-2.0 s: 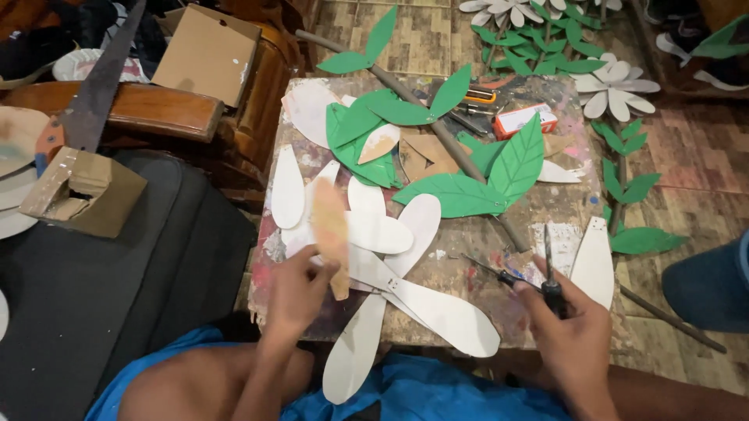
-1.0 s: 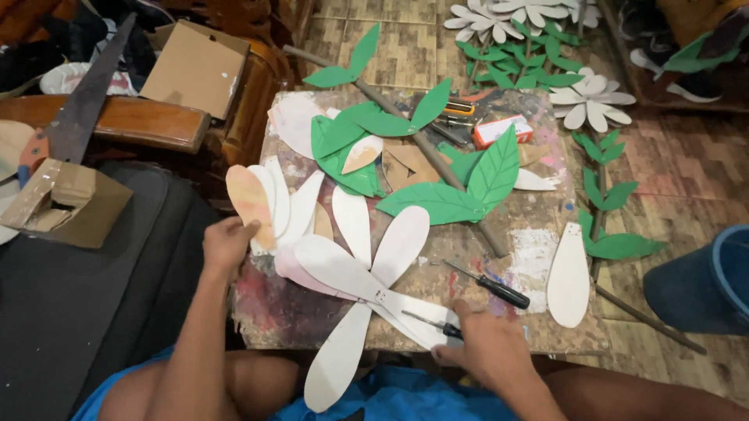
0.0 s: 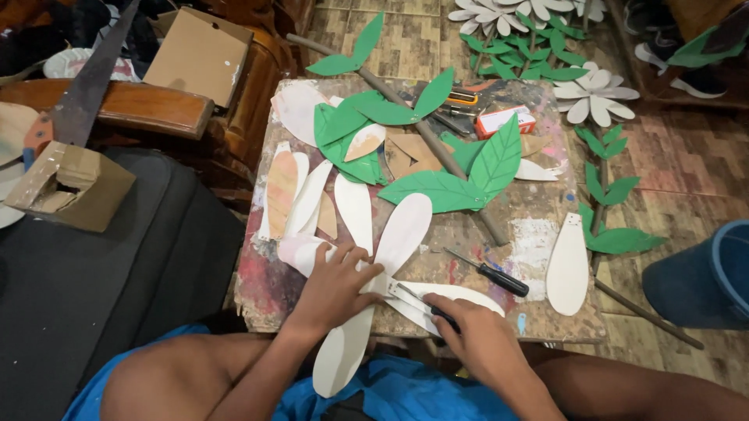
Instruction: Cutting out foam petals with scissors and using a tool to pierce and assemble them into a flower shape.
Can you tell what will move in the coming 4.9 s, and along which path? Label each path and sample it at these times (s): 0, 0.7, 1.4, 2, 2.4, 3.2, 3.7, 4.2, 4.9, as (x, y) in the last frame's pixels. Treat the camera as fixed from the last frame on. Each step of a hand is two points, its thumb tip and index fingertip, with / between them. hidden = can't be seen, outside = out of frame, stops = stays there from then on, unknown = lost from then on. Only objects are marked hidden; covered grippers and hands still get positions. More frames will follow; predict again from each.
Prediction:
black-handled screwdriver: (432, 310) (412, 306) (418, 315) (423, 316) (429, 310) (420, 307) (475, 292) (482, 275) (427, 320)
white foam petal: (451, 298) (442, 297) (443, 295) (443, 296) (448, 293) (447, 291) (471, 260) (467, 266) (408, 322)
left hand: (381, 297)/(380, 269) (388, 299)/(383, 277) (388, 300)/(384, 277) (389, 298)/(385, 278) (393, 287)/(383, 275) (385, 281)/(385, 275) (385, 303)/(384, 277) (383, 288)/(384, 263) (372, 260)/(369, 264)
right hand: (435, 319)/(424, 296) (431, 337)/(416, 306) (422, 326)/(415, 311) (425, 327)/(416, 307) (426, 315)/(419, 307) (433, 308)/(423, 307) (467, 289)/(464, 290) (463, 290)/(480, 291) (413, 328)/(439, 343)

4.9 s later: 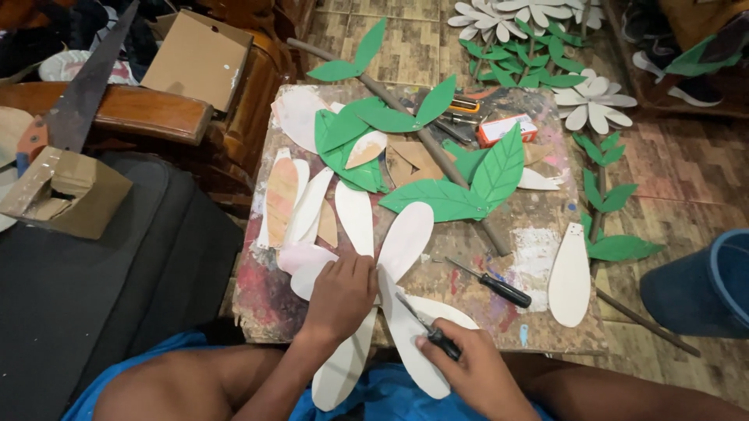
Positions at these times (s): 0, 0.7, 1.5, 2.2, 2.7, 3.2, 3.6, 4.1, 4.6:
black-handled screwdriver: (431, 331) (457, 309) (446, 313) (448, 297) (422, 315) (417, 317) (414, 319) (415, 317) (416, 312)
white foam petal: (411, 333) (440, 312) (408, 312) (304, 197) stops
white foam petal: (308, 282) (343, 283) (366, 294) (297, 224) stops
left hand: (374, 269)/(371, 273) (358, 338)/(380, 335) (364, 267)/(371, 262) (335, 253)/(343, 253) (369, 311)/(375, 287) (369, 312)/(376, 289) (371, 311)/(375, 290) (371, 312)/(376, 292) (369, 312)/(376, 296)
right hand: (417, 339)/(443, 355) (453, 322)/(463, 325) (424, 323)/(430, 321) (425, 328)/(450, 288) (424, 322)/(417, 307) (421, 325)/(413, 311) (418, 326)/(411, 313) (420, 321)/(411, 317) (422, 318)/(412, 310)

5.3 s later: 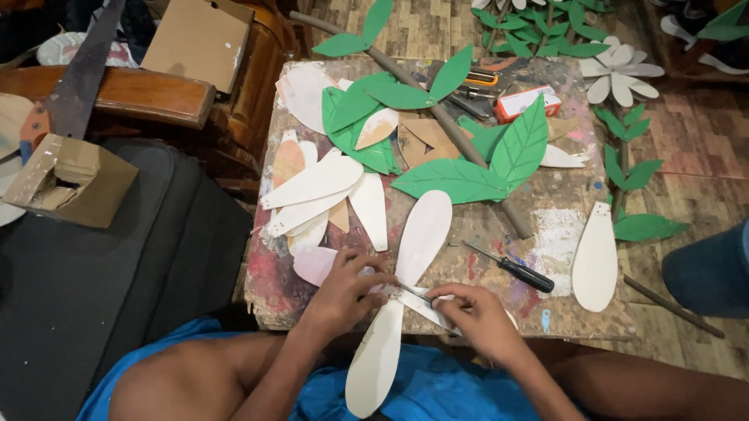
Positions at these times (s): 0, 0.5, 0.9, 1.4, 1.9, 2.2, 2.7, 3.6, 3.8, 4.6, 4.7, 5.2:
black-handled screwdriver: (428, 299) (445, 307) (429, 316) (418, 286) (425, 281) (429, 286) (422, 285) (429, 283) (431, 285) stops
left hand: (382, 298)/(395, 278) (384, 302)/(390, 272) (384, 301)/(390, 275) (388, 303)/(386, 279) (389, 304)/(387, 277) (389, 305)/(387, 277) (389, 304)/(387, 276) (389, 305)/(388, 275) (389, 305)/(388, 276) (400, 297)/(388, 277) stops
right hand: (437, 301)/(423, 297) (447, 314)/(435, 302) (435, 323)/(425, 309) (430, 285)/(428, 286) (433, 280)/(421, 279) (441, 290)/(430, 288) (435, 288)/(441, 290) (430, 280)/(419, 276) (437, 287)/(426, 282) (439, 296)/(433, 282) (437, 297)/(431, 284) (436, 299)/(435, 288)

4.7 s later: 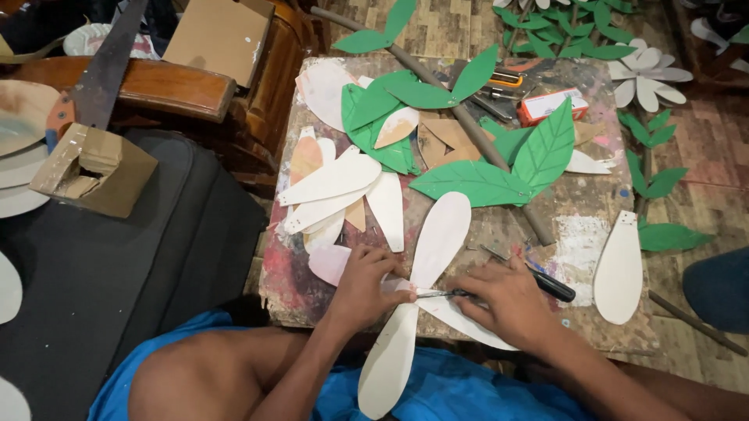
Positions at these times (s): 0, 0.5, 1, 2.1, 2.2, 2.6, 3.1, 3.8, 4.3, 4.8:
black-handled screwdriver: (449, 294) (452, 294) (455, 295) (463, 293) (464, 293) (487, 278) (465, 309) (488, 322) (496, 337) (465, 333)
white four-petal foam flower: (414, 294) (416, 293) (415, 298) (416, 298) (417, 298) (419, 288) (434, 291) (444, 309) (437, 313) (434, 312)
left hand: (416, 299)/(403, 279) (415, 296)/(404, 278) (416, 302)/(402, 278) (407, 306)/(410, 288) (407, 307)/(410, 289) (413, 298)/(406, 273) (443, 313)/(419, 282) (464, 329)/(457, 288) (389, 282)/(376, 240) (428, 329)/(443, 283)
right hand: (454, 302)/(449, 288) (453, 304)/(452, 293) (454, 300)/(450, 288) (467, 299)/(463, 287) (467, 301)/(464, 286) (496, 301)/(495, 275) (485, 346)/(469, 308) (519, 355)/(495, 322) (504, 352)/(482, 322) (479, 364)/(457, 325)

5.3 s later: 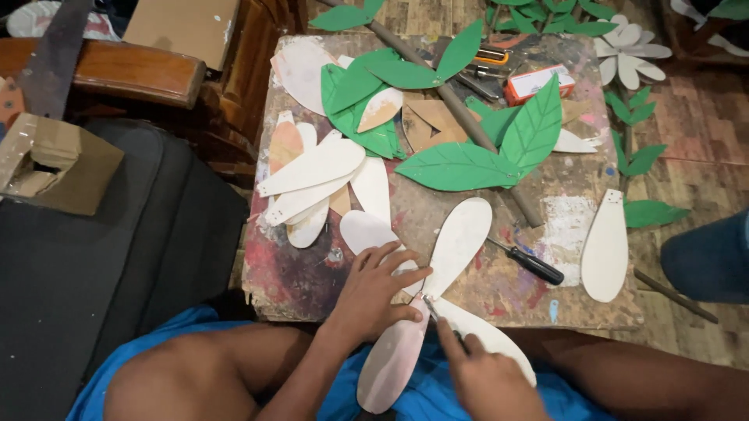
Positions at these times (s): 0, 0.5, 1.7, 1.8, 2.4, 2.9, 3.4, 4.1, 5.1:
black-handled screwdriver: (444, 324) (451, 332) (460, 329) (458, 328) (442, 324) (441, 325) (443, 329) (440, 325) (452, 336)
left hand: (421, 319)/(430, 273) (420, 319)/(429, 272) (413, 289)/(408, 289) (416, 291)/(409, 292) (409, 288)/(406, 273) (418, 310)/(431, 270) stops
right hand: (456, 368)/(442, 317) (459, 349)/(442, 316) (471, 347)/(447, 313) (470, 352)/(446, 313) (454, 362)/(444, 318) (452, 369)/(446, 323) (454, 360)/(442, 324) (449, 369)/(443, 324) (460, 343)/(443, 322)

